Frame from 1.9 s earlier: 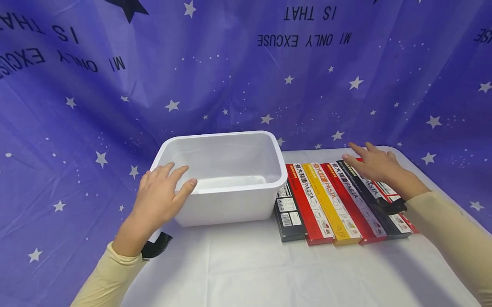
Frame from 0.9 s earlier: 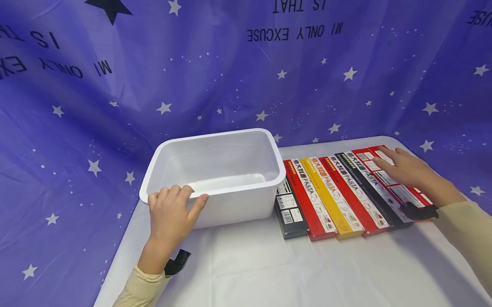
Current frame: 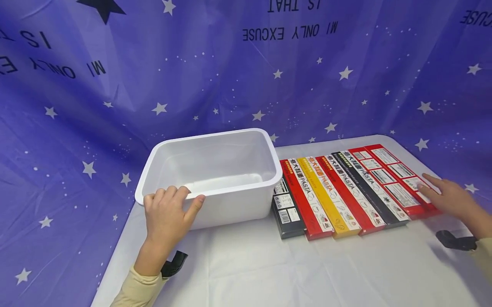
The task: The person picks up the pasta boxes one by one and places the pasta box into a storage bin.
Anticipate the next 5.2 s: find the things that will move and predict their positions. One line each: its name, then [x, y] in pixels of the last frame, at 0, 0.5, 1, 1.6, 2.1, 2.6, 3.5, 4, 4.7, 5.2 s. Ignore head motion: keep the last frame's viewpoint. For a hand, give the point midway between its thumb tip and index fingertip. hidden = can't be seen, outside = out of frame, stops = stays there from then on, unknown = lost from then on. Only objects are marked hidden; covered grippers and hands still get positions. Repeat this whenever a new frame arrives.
red pasta box: [401, 174] [401, 174] [404, 174] [403, 173] [404, 173] [389, 146] [282, 131] [236, 139] [215, 162] [209, 168]
right hand: [425, 181] [423, 190] [430, 197] [425, 192] [422, 186] [412, 160] [309, 140] [263, 140] [229, 157] [219, 164]

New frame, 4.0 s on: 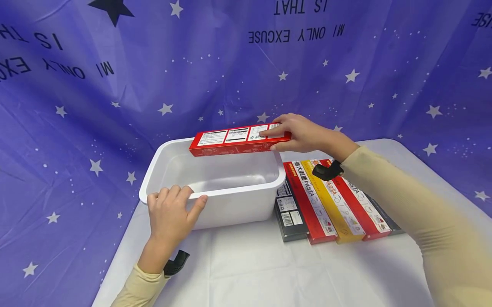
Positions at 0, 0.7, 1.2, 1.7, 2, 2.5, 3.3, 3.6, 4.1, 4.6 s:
red pasta box: [240, 140] [218, 162] [212, 169] [215, 172] [215, 172] [217, 173] [225, 182] stops
right hand: [267, 142] [232, 158] [222, 165] [224, 169] [226, 169] [231, 169] [232, 161] [241, 151] [311, 148] [375, 160]

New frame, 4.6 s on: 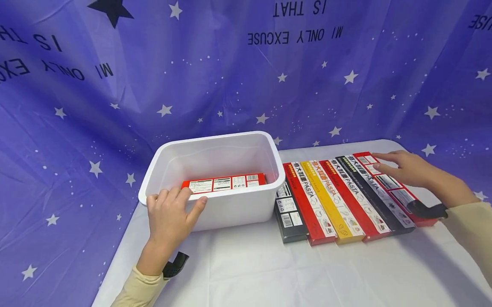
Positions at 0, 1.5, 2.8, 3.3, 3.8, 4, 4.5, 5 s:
red pasta box: [391, 186] [391, 182] [390, 175] [373, 147] [333, 130] [318, 128] [286, 133] [256, 136]
right hand: [374, 161] [408, 199] [411, 187] [397, 157] [359, 136] [344, 134] [310, 137] [282, 139]

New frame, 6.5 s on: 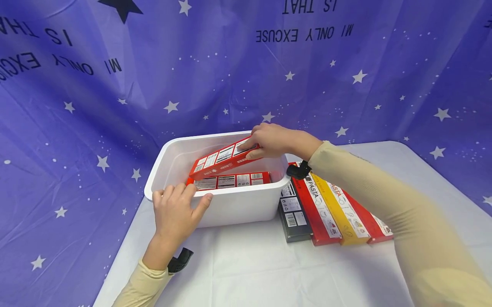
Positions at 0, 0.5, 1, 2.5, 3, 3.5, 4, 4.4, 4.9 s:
red pasta box: [228, 159] [221, 161] [220, 165] [224, 169] [224, 170] [227, 176] stops
right hand: [242, 155] [230, 156] [228, 160] [239, 165] [241, 164] [242, 152] [292, 143] [339, 156] [372, 174]

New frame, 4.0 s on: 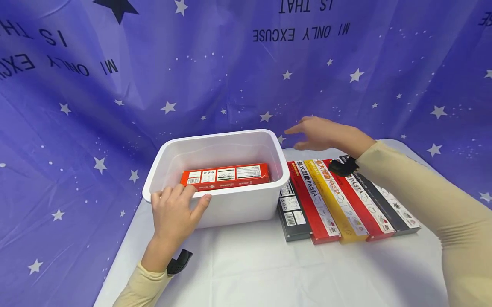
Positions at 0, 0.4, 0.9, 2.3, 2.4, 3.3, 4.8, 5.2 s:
black pasta box: [376, 193] [376, 193] [376, 193] [376, 193] [376, 193] [377, 185] [382, 185] [382, 170]
right hand: [290, 142] [337, 155] [369, 172] [380, 200] [380, 200] [387, 201] [396, 198] [398, 182]

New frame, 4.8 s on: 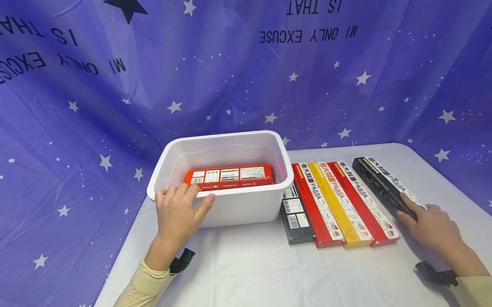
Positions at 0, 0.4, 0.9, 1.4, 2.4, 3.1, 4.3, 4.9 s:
black pasta box: [388, 189] [388, 174] [381, 156] [371, 142] [319, 133] [262, 139] [218, 160] [216, 163]
right hand: [402, 202] [404, 187] [399, 166] [388, 153] [341, 142] [286, 143] [233, 158] [228, 161]

